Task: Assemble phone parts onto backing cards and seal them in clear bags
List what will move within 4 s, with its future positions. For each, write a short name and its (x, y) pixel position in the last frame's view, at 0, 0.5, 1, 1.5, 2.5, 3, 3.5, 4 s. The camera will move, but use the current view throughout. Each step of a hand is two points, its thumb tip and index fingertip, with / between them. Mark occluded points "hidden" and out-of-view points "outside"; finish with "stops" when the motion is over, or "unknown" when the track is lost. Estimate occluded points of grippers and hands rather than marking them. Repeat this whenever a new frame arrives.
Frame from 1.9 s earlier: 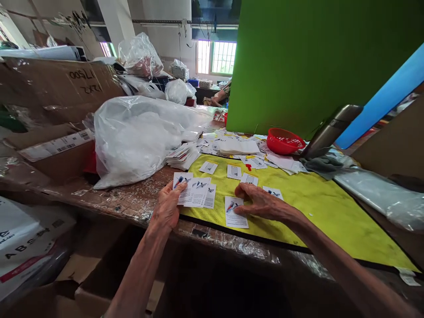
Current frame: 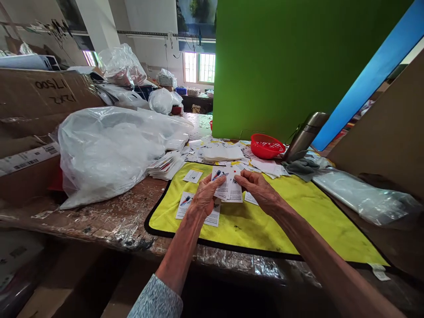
stack of printed backing cards: (225, 185) (215, 177) (223, 180) (225, 180) (229, 181) (230, 183) (228, 184) (234, 184)
printed backing card: hidden (241, 207) (237, 217) stops
printed backing card: hidden hidden hidden (233, 194) (266, 230) stops
left hand: (231, 176)/(226, 173) (220, 173)/(215, 170) (231, 177)/(226, 173) (234, 178)/(230, 174) (234, 181)/(230, 176) (238, 183)/(235, 180) (236, 181)/(232, 178) (240, 184)/(236, 180)
right hand: (232, 175)/(236, 184) (238, 192)/(245, 200) (236, 185)/(239, 186) (237, 176)/(243, 183) (265, 212)/(274, 224) (237, 187)/(245, 196) unknown

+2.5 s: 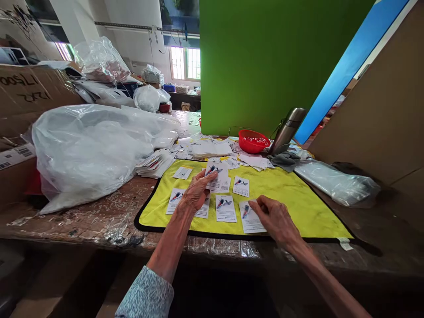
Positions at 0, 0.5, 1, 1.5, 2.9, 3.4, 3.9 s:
stack of printed backing cards: (217, 175) (218, 177) (217, 178) (221, 177) (218, 178) (199, 145) (194, 145)
printed backing card: hidden (226, 184) hidden hidden (262, 188) stops
left hand: (221, 174)/(218, 170) (225, 175)/(223, 173) (224, 174)/(220, 172) (227, 176)/(224, 173) (226, 176)/(222, 173) (203, 143)/(202, 140) (202, 134)/(197, 133)
right hand: (250, 201)/(259, 211) (224, 179)/(232, 188) unknown

